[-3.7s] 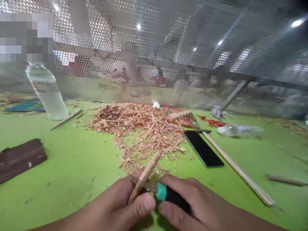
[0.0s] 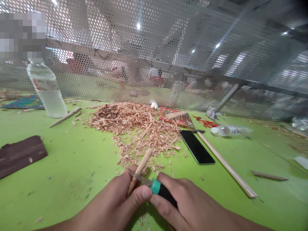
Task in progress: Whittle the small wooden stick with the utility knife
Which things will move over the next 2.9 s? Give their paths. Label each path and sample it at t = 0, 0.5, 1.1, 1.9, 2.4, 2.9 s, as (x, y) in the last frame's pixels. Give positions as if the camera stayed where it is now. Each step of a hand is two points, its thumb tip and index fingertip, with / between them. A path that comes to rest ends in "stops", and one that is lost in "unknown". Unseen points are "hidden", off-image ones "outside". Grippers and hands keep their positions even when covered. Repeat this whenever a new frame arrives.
small carved wooden stick: (139, 172) (138, 173) (132, 175) (131, 180) (131, 179) (136, 171)
black and teal utility knife: (161, 191) (164, 193) (170, 180) (171, 171) (171, 172) (165, 157)
left hand: (155, 181)/(149, 194) (151, 187)/(149, 190) (154, 184)/(140, 188) (138, 159)/(135, 197) (137, 161)/(151, 198) (145, 177)/(147, 193)
right hand: (146, 194)/(154, 200) (151, 197)/(161, 202) (164, 169)/(160, 196) (158, 151)/(158, 169) (159, 151)/(160, 172) (162, 158)/(155, 145)

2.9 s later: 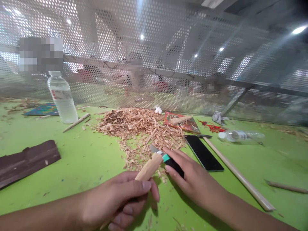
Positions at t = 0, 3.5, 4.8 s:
left hand: (152, 181)/(154, 199) (140, 158)/(148, 182) (139, 159)/(147, 185)
right hand: (167, 164)/(161, 150) (177, 187)/(168, 171) (164, 165)/(157, 160)

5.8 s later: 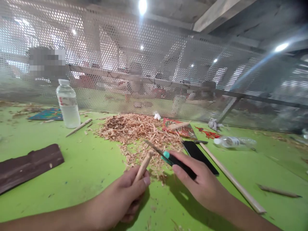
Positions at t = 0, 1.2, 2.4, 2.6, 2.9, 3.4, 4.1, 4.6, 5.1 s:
black and teal utility knife: (173, 160) (169, 176) (165, 177) (165, 178) (165, 180) (168, 181) (167, 183) (168, 186) (167, 182)
left hand: (156, 175)/(145, 180) (150, 180)/(148, 179) (150, 173)/(137, 206) (151, 175)/(135, 209) (147, 174)/(135, 203) (146, 174)/(134, 204) (149, 170)/(136, 205) (158, 175)/(142, 209) (141, 173)/(138, 199)
right hand: (172, 167)/(164, 155) (174, 180)/(163, 167) (169, 181)/(158, 169) (169, 182)/(158, 170) (168, 185)/(158, 172) (171, 186)/(159, 173) (166, 194)/(157, 182) (164, 196)/(155, 186) (165, 194)/(157, 189)

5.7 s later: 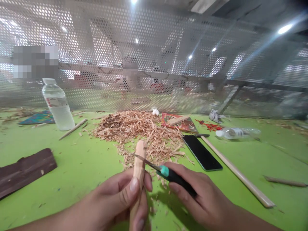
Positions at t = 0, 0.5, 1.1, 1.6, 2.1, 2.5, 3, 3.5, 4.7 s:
small carved wooden stick: (138, 175) (137, 172) (137, 171) (137, 171) (136, 171) (132, 172) (132, 182) (135, 181) (131, 175)
black and teal utility knife: (170, 175) (172, 178) (172, 178) (172, 178) (172, 177) (168, 182) (166, 191) (166, 189) (173, 164)
left hand: (141, 174)/(153, 191) (142, 177)/(140, 198) (142, 176)/(141, 194) (144, 175)/(137, 198) (143, 175)/(138, 195) (148, 177)/(147, 192) (163, 194)/(138, 214) (164, 195)/(144, 209) (150, 186)/(146, 189)
right hand: (168, 184)/(159, 170) (170, 188)/(160, 178) (172, 189)/(161, 179) (170, 188)/(160, 179) (172, 186)/(161, 178) (171, 189)/(159, 176) (172, 204)/(156, 182) (172, 201)/(157, 181) (173, 166)/(164, 164)

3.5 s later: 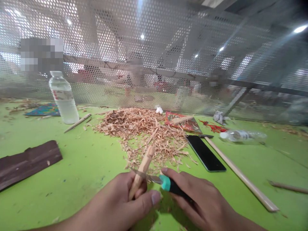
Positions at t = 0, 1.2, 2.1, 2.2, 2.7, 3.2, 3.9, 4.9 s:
small carved wooden stick: (140, 176) (136, 171) (138, 177) stops
black and teal utility knife: (171, 186) (177, 162) (176, 165) (176, 165) (175, 165) (176, 175) (176, 176) (178, 177)
left hand: (170, 193)/(148, 204) (155, 183)/(149, 185) (157, 183)/(155, 184) (156, 184)/(154, 186) (158, 182)/(156, 187) (159, 183)/(149, 164) (156, 185)/(147, 161) (156, 183)/(155, 184)
right hand: (177, 198)/(162, 178) (178, 164)/(167, 162) (176, 168)/(167, 163) (175, 168)/(166, 163) (174, 169)/(165, 163) (176, 181)/(166, 171) (177, 183)/(166, 173) (180, 184)/(169, 170)

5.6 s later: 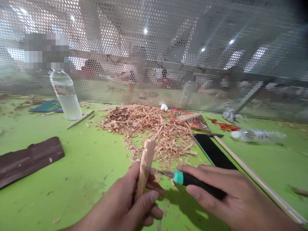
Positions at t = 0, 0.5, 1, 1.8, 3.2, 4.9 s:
small carved wooden stick: (144, 173) (144, 171) (145, 171) (146, 170) (145, 173) (149, 187)
black and teal utility knife: (187, 180) (188, 182) (189, 184) (188, 185) (187, 183) (187, 200)
left hand: (161, 185)/(159, 185) (163, 186)/(158, 186) (160, 186)/(162, 184) (158, 183)/(166, 184) (170, 195)/(165, 197) outside/(138, 224)

